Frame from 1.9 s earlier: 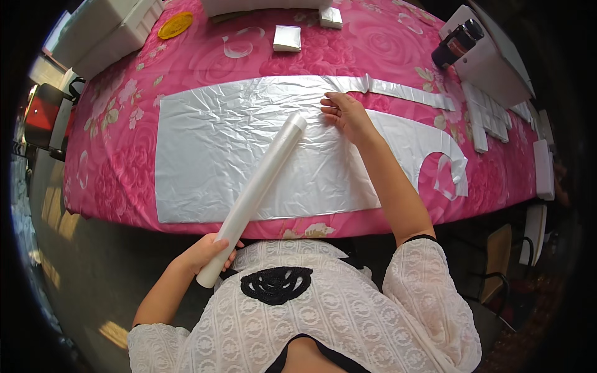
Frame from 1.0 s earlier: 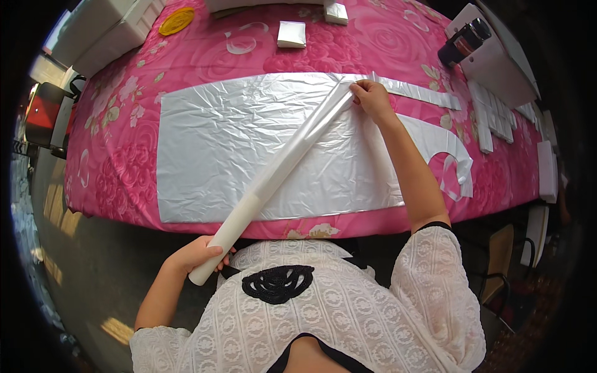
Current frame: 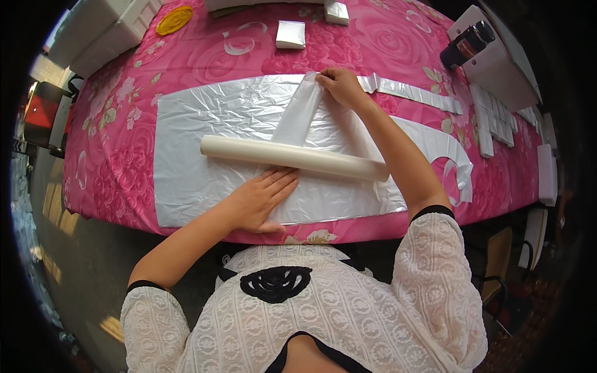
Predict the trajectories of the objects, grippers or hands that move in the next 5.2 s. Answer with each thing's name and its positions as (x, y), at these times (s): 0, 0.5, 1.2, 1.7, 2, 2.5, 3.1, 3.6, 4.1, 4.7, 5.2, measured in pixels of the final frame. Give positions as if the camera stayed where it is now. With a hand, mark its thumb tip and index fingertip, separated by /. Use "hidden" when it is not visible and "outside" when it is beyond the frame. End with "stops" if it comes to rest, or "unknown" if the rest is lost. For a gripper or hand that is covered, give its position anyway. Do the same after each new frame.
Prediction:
white plastic pipe: (295, 156) (316, 149) (298, 135) (295, 95) stops
thin white plastic apron: (291, 138) (293, 160) (294, 165) (294, 171) (294, 165) (298, 161) (293, 136) (292, 137) (295, 177) (289, 158) (291, 151)
left hand: (286, 227)/(293, 182) (305, 244)/(307, 192) (303, 245)/(312, 205) (283, 236)/(296, 223) (279, 227)/(293, 215) (285, 180)/(284, 158) (304, 201)/(293, 160) (282, 174)/(285, 166) (281, 214)/(291, 195) (280, 167)/(262, 142) (299, 180)/(307, 158)
right hand: (318, 79)/(319, 79) (323, 159)/(312, 136) (310, 139)/(294, 122) (307, 150)/(287, 139) (313, 196)/(295, 180) (309, 166)/(307, 163) (306, 159)/(313, 138) (310, 160)/(297, 139) (315, 196)/(300, 191) (303, 158)/(311, 169) (303, 157)/(312, 168)

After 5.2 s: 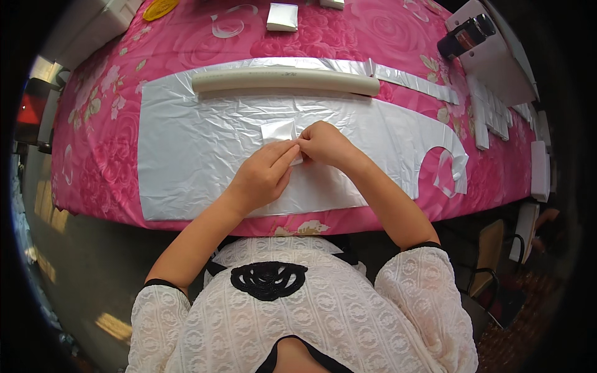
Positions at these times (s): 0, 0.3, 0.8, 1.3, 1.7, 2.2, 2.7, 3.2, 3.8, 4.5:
white plastic pipe: (286, 78) (286, 78) (286, 78) (286, 78) (286, 78) (286, 78) (286, 78) (302, 98) (333, 153) (336, 152)
thin white plastic apron: (281, 138) (287, 147) (277, 145) (225, 217) (237, 221) (246, 170) (318, 25) stops
thin white plastic apron: (308, 173) (308, 173) (308, 173) (308, 173) (308, 173) (308, 173) (308, 173) (308, 173) (343, 142) (379, 155)
left hand: (289, 169)/(298, 145) (300, 179)/(279, 125) (285, 176)/(257, 134) (219, 233)/(227, 232) (224, 230)/(221, 227) (219, 197)/(219, 194) (214, 212)/(212, 207) (257, 199)/(263, 172) (335, 201)/(345, 153) (335, 162)/(331, 147)
right hand: (293, 144)/(303, 155) (293, 148)/(301, 156) (289, 155)/(290, 137) (211, 226)/(199, 198) (246, 210)/(247, 203) (259, 164)/(261, 164) (324, 26)/(329, 29) (349, 139)/(353, 120) (441, 141)/(448, 131) (339, 183)/(342, 170)

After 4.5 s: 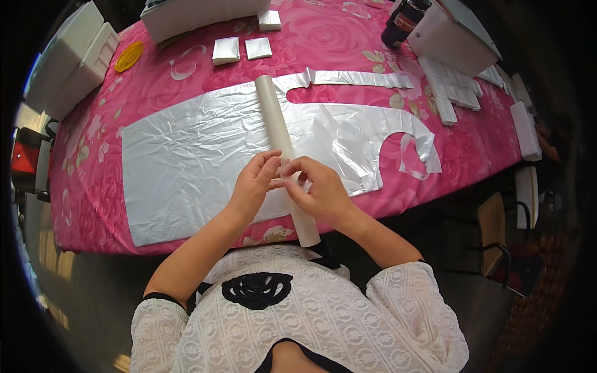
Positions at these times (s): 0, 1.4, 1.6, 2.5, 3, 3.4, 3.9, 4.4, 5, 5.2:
thin white plastic apron: (312, 149) (249, 168) (244, 156) (244, 151) (234, 145) (220, 148) (234, 151) (241, 153) (233, 153) (226, 152)
left hand: (283, 167)/(283, 156) (258, 172)/(261, 143) (275, 175)/(268, 145) (275, 180)/(270, 147) (281, 180)/(270, 147) stops
right hand: (292, 186)/(293, 174) (298, 237)/(311, 233) (298, 237)/(311, 233) (270, 93)/(276, 88) (169, 149)/(174, 118) (171, 180)/(155, 170) (284, 86)/(289, 59) (374, 49)/(387, 27) (311, 186)/(298, 152) (291, 200)/(273, 167)

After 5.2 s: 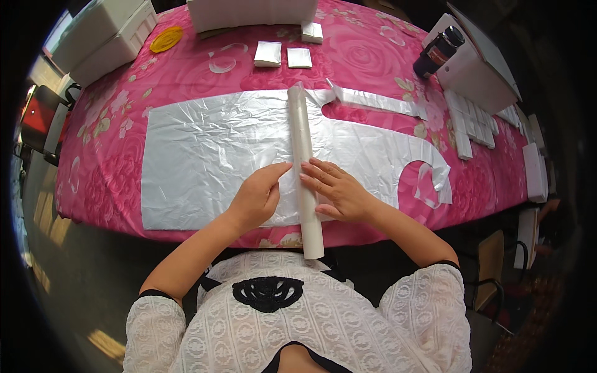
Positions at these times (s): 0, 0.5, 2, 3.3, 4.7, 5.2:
white plastic pipe: (305, 168) (192, 177) (235, 139) (229, 215) (240, 203) (264, 160)
thin white plastic apron: (266, 154) (194, 166) (240, 119) (238, 197) (271, 146) (267, 143)
left hand: (274, 186)/(287, 162) (154, 221)/(157, 205) (235, 229)/(240, 214) (207, 257)/(220, 263) (180, 228)/(184, 207) (260, 232)/(264, 189)
right hand: (312, 210)/(300, 175) (210, 194)/(197, 176) (218, 120)/(230, 109) (281, 121)/(279, 126) (306, 87)/(310, 86) (292, 88)/(296, 87)

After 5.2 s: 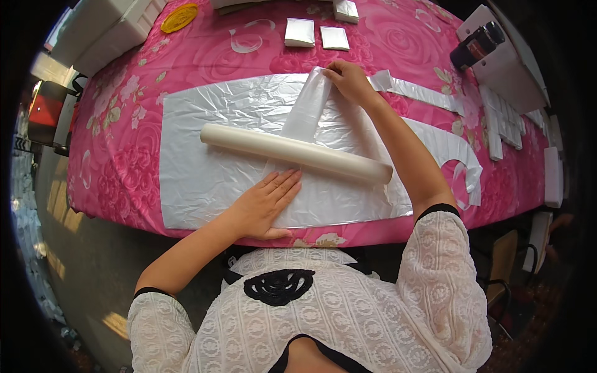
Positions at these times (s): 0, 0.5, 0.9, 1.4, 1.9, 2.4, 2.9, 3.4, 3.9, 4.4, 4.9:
white plastic pipe: (297, 152) (319, 150) (358, 135) (283, 97) (289, 85) stops
thin white plastic apron: (299, 133) (292, 166) (292, 162) (291, 162) (290, 167) (291, 168) (285, 142) (287, 133) (285, 136) (292, 171) (282, 158)
left hand: (292, 229)/(297, 184) (317, 242)/(314, 198) (302, 240)/(307, 192) (311, 248)/(316, 208) (288, 236)/(300, 224) (280, 205)/(290, 189) (274, 164)/(265, 140) (305, 200)/(291, 157) (285, 176)/(288, 164) (285, 204)/(294, 184) (275, 179)/(266, 158)
right hand: (325, 72)/(328, 70) (334, 164)/(327, 139) (375, 153)/(371, 128) (302, 102)/(285, 85) (321, 179)/(294, 170) (312, 185)/(296, 173) (306, 156)/(307, 160) (303, 157)/(311, 150) (308, 155)/(294, 134) (312, 177)/(298, 171) (303, 162)/(303, 163)

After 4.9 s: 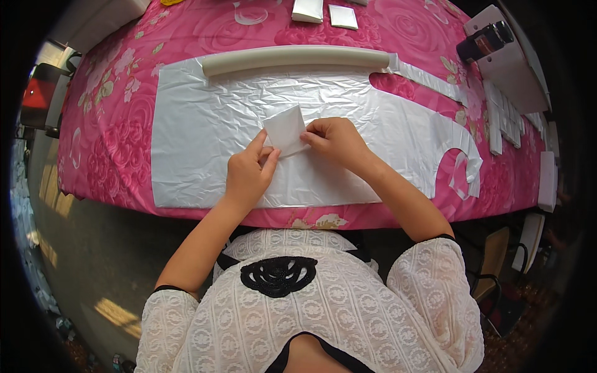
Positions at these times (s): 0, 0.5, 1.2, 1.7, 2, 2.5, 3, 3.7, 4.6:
white plastic pipe: (297, 57) (297, 57) (297, 57) (297, 57) (297, 57) (297, 57) (294, 64) (342, 131) (358, 135)
thin white plastic apron: (285, 131) (293, 129) (288, 129) (236, 206) (224, 219) (347, 19) stops
thin white plastic apron: (312, 163) (312, 163) (312, 163) (312, 163) (312, 163) (312, 163) (312, 163) (354, 138) (393, 148)
left hand: (275, 154)/(267, 132) (291, 150)/(284, 111) (282, 173)/(259, 134) (222, 226)/(227, 224) (223, 225)/(224, 221) (222, 206)/(224, 190) (226, 197)/(230, 180) (346, 169)/(345, 123) (336, 158)/(337, 156)
right hand: (306, 138)/(305, 139) (303, 128)/(312, 140) (311, 139)/(314, 127) (211, 209)/(211, 167) (223, 218)/(215, 206) (350, 18)/(356, 19) (345, 87)/(346, 63) (430, 140)/(442, 125) (336, 186)/(337, 170)

